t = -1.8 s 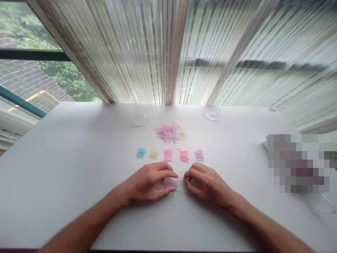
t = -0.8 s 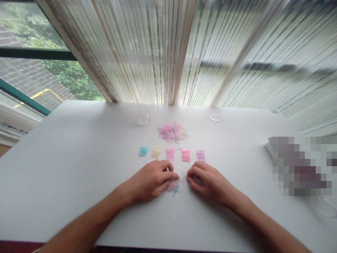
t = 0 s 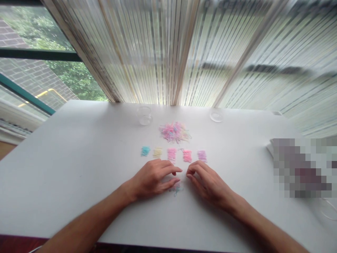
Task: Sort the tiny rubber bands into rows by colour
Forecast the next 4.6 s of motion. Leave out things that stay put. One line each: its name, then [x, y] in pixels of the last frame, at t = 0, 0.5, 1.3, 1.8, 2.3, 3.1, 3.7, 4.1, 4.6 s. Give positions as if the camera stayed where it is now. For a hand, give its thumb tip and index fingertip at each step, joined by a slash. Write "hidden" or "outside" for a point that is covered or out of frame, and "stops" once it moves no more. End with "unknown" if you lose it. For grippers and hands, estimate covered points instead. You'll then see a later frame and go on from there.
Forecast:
tiny teal rubber band: [185, 175] [182, 177] [182, 178] [182, 177] [152, 145] [142, 154] stops
left hand: [177, 179]/[182, 173] [178, 178]/[180, 178] [178, 179]/[180, 179] [176, 177]/[178, 178] [149, 147]/[150, 146] [140, 155]/[138, 155] [138, 156]/[137, 156] [140, 157]/[138, 157] [141, 157]/[139, 156]
right hand: [191, 175]/[188, 178] [187, 178]/[185, 179] [187, 179]/[185, 180] [187, 177]/[186, 180] [189, 176]/[183, 171] [188, 175]/[182, 172] [188, 175]/[183, 173] [188, 175]/[183, 175] [187, 175]/[183, 177]

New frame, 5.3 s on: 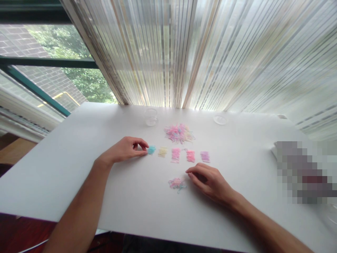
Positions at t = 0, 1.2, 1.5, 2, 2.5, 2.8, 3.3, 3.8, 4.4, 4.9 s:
left hand: [148, 153]/[147, 150] [149, 143]/[145, 146] [170, 163]/[170, 165] [187, 167]/[188, 173] [172, 173]/[173, 176] [165, 182]/[170, 179] [167, 183]/[169, 182] [167, 181]/[169, 181] [169, 181]/[172, 183] [171, 180]/[173, 183]
right hand: [191, 174]/[186, 175] [191, 174]/[186, 176] [191, 173]/[187, 174] [193, 169]/[191, 171] [193, 177]/[191, 179] [192, 177]/[188, 178] [180, 184]/[179, 183] [184, 184]/[180, 184] [182, 182]/[179, 185] [182, 182]/[179, 184]

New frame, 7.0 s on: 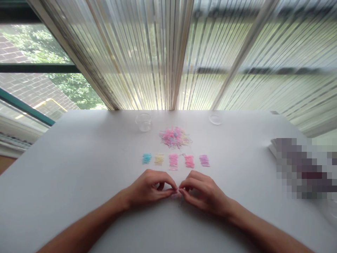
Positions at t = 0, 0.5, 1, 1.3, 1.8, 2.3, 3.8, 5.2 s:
tiny lilac rubber band: [178, 190] [180, 186] [185, 172] [181, 178] [179, 178] [177, 174] [180, 178] [178, 169]
left hand: [175, 192]/[175, 192] [171, 189]/[174, 184] [174, 191]/[174, 193] [175, 185]/[176, 179] [172, 178]/[175, 180] [171, 173]/[172, 174] [173, 178]/[175, 179] [169, 167]/[168, 171]
right hand: [183, 189]/[181, 191] [187, 185]/[185, 189] [193, 173]/[190, 178] [188, 178]/[187, 183] [185, 178]/[184, 182] [184, 176]/[183, 179] [186, 180]/[183, 180] [188, 171]/[184, 173]

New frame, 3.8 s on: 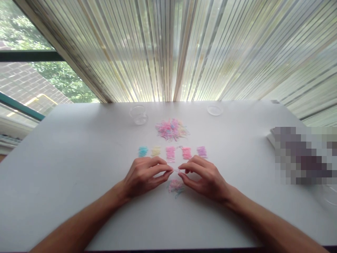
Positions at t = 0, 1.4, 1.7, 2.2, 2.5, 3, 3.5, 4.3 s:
tiny lilac rubber band: [176, 170] [174, 161] [203, 155] [205, 158] stops
left hand: [169, 170]/[171, 171] [165, 160]/[164, 163] [165, 160]/[163, 164] [166, 159]/[162, 163] [169, 162]/[166, 162] [167, 160]/[165, 163] [192, 115]/[190, 121] [166, 168]/[168, 170]
right hand: [183, 171]/[179, 172] [185, 163]/[180, 165] [211, 157]/[209, 158] [213, 160]/[209, 161] [211, 159]/[209, 159] [211, 157]/[210, 159] [215, 156]/[213, 159] [203, 174]/[198, 176]

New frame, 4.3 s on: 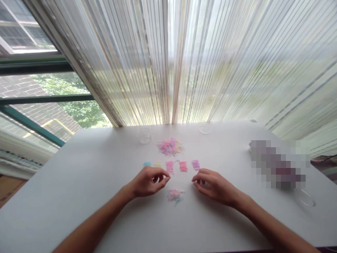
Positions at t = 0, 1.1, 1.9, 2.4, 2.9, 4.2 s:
left hand: [166, 178]/[169, 180] [173, 200]/[175, 193] [173, 194]/[175, 194] [173, 193]/[175, 193] [175, 192]/[174, 192] [174, 189]/[174, 190]
right hand: [197, 182]/[193, 184] [185, 197]/[184, 201] [184, 192]/[182, 195] [181, 191]/[180, 192] stops

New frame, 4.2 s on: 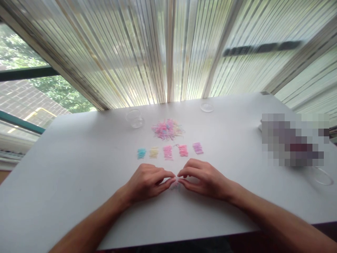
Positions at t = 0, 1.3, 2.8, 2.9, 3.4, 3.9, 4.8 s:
tiny yellow rubber band: [176, 177] [154, 158] [155, 158] [155, 157] hidden hidden hidden
left hand: [173, 179]/[173, 179] [150, 159]/[150, 159] [155, 157]/[149, 158] [155, 157]/[150, 158] [172, 178]/[171, 174] [175, 182]/[175, 183] [174, 178]/[172, 178]

